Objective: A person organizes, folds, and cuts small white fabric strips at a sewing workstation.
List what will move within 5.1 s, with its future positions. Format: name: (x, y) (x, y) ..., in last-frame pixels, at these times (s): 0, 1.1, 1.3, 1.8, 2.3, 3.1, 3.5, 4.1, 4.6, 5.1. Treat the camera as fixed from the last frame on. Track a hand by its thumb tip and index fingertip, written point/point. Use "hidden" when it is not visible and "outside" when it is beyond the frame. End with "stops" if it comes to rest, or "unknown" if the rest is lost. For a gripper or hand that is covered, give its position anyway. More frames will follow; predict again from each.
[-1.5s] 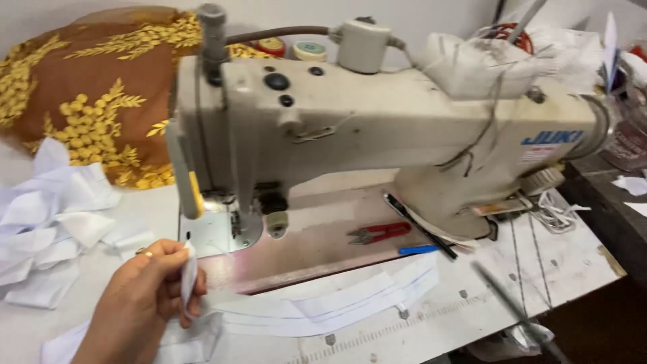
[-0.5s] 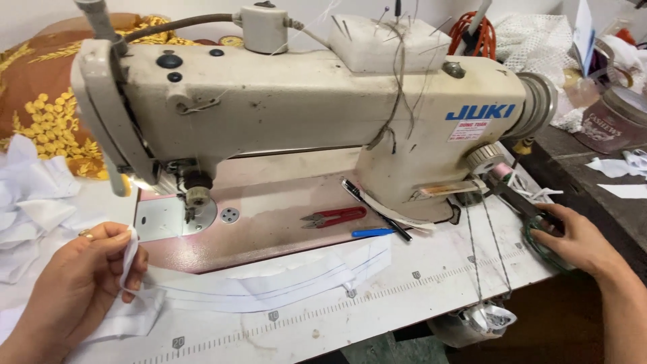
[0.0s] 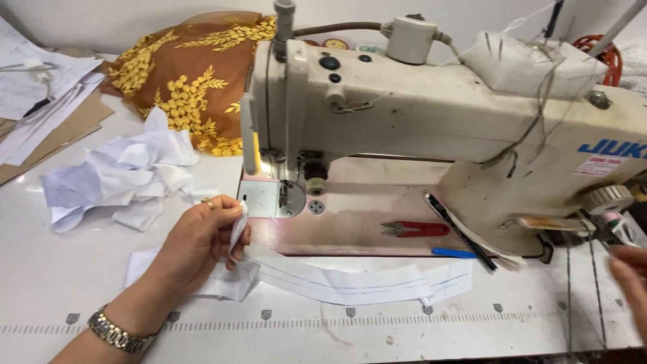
long white fabric strip with blue lines: (293, 277) (270, 277) (270, 277) (275, 277) (279, 278) (281, 278) (285, 279) (290, 280) (289, 288) (250, 275)
short white fabric strip: (207, 196) (189, 202) (189, 201) (193, 200) hidden hidden hidden (211, 205) (203, 207) (196, 205)
tiny white fabric scrap: hidden (277, 234) (276, 233) (291, 237) (536, 338) hidden hidden hidden hidden hidden
left hand: (241, 210)/(239, 217) (235, 215)/(241, 225) (235, 214)/(241, 224) (235, 216)/(233, 228) (232, 223)/(231, 234) (232, 222)/(230, 234) (237, 222)/(237, 235) (250, 225)/(247, 234) (261, 230)/(261, 240) (259, 228)/(264, 234)
right hand: (570, 256)/(568, 245) (303, 234)/(295, 225) (292, 239)/(289, 228) (303, 240)/(314, 246) (555, 349)/outside outside outside (463, 297)/(461, 312) (303, 241)/(310, 260) (264, 253)/(266, 245)

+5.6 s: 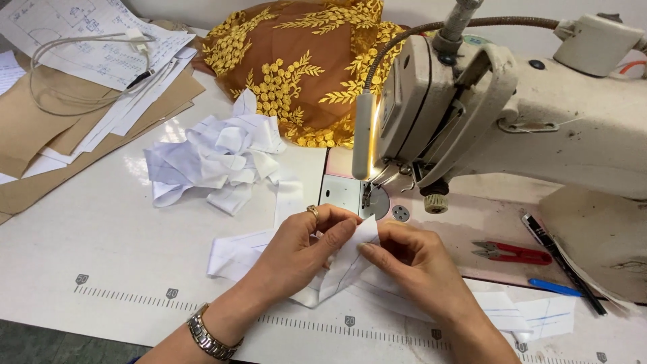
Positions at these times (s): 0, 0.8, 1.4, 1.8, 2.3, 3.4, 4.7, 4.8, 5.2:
long white fabric strip with blue lines: (339, 278) (340, 276) (338, 278) (338, 277) (336, 273) (338, 277) (334, 279) (333, 275) (351, 286)
short white fabric strip: (289, 202) (287, 198) (285, 200) (286, 200) (292, 203) (292, 207) (290, 206) (289, 205) (292, 230)
left hand: (354, 225)/(361, 228) (365, 252)/(369, 237) (364, 251)/(366, 238) (361, 249)/(365, 235) (355, 244)/(360, 234) (352, 245)/(353, 232) (349, 228)/(353, 227) (345, 224)/(350, 221) (337, 216)/(342, 212)
right hand: (361, 247)/(350, 249) (359, 245)/(353, 250) (358, 247)/(347, 248) (359, 248)/(348, 245) (363, 246)/(350, 242) (367, 242)/(357, 235) (357, 269)/(350, 231) (353, 281)/(344, 234) (356, 294)/(339, 280)

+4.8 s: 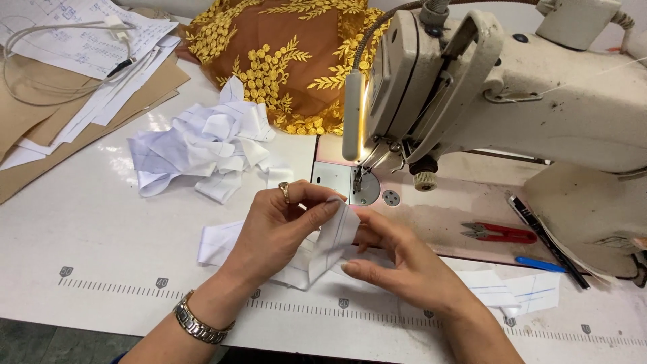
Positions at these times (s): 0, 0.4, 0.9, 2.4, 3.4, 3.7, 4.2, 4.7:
long white fabric strip with blue lines: (326, 258) (344, 268) (376, 244) (485, 256) (519, 266) (498, 269) (499, 266) (503, 269)
short white fabric strip: (279, 179) (283, 206) (287, 235) (296, 204) (286, 231) (286, 231) (294, 238) (319, 243)
left hand: (336, 207)/(341, 204) (328, 198)/(333, 195) (293, 173)/(295, 170) (348, 241)/(346, 252) (330, 291)/(337, 273) (252, 263)/(262, 245) (320, 304)/(326, 284) (346, 312)/(350, 289)
right hand: (345, 262)/(335, 217) (348, 273)/(332, 262) (408, 286)/(391, 281) (527, 276)/(509, 278) (449, 290)/(424, 278) (414, 301)/(391, 288) (441, 322)/(417, 313) (428, 305)/(408, 287)

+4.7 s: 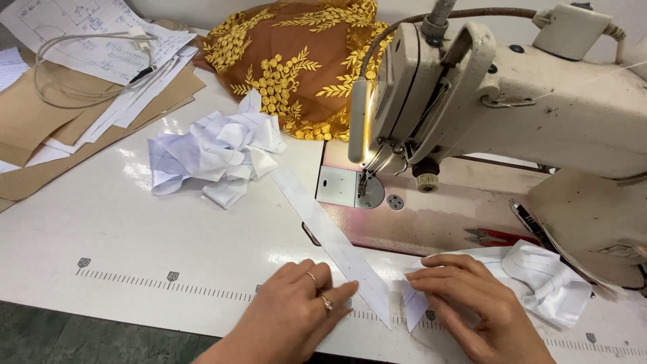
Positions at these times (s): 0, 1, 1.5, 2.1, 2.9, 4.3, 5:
long white fabric strip with blue lines: (502, 265) (514, 265) (517, 262) (517, 262) (499, 264) (504, 273) (302, 277)
short white fabric strip: (326, 231) (349, 253) (303, 190) (340, 221) (319, 234) (296, 228) (296, 228)
left hand: (349, 306)/(354, 284) (348, 246)/(353, 242) (356, 250)/(356, 249) (302, 203)/(302, 200) (265, 214)/(278, 197) (375, 306)/(360, 291) (155, 239)/(150, 242)
right hand: (429, 300)/(410, 282) (418, 283)/(405, 269) (383, 284)/(385, 249) (431, 261)/(424, 259) (474, 241)/(463, 233) (572, 295)/(568, 292) (518, 247)/(512, 240)

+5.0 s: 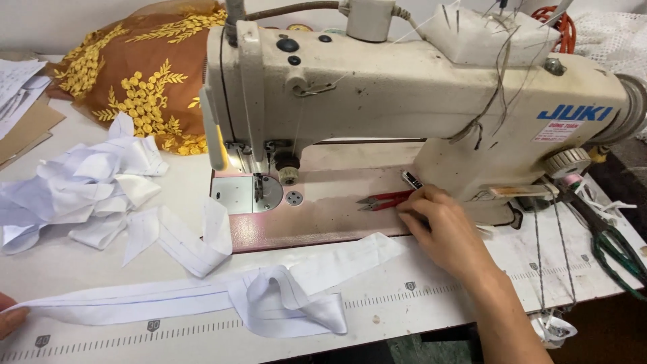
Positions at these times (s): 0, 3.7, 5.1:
long white fabric strip with blue lines: (238, 295) (226, 323) outside
short white fabric strip: (187, 248) (187, 248) (129, 236)
left hand: (46, 303)/(40, 308) outside/(8, 308) (115, 209)/(139, 195)

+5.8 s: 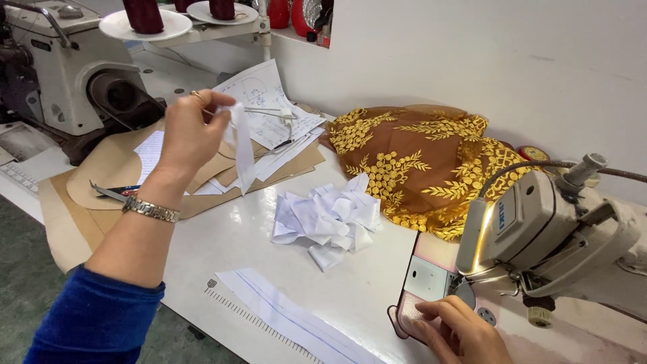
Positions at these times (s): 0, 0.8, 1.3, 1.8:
short white fabric strip: (243, 142) (238, 165) stops
left hand: (223, 113)/(233, 106) (330, 204)/(330, 205) (314, 237)/(326, 226) (334, 207)/(337, 203)

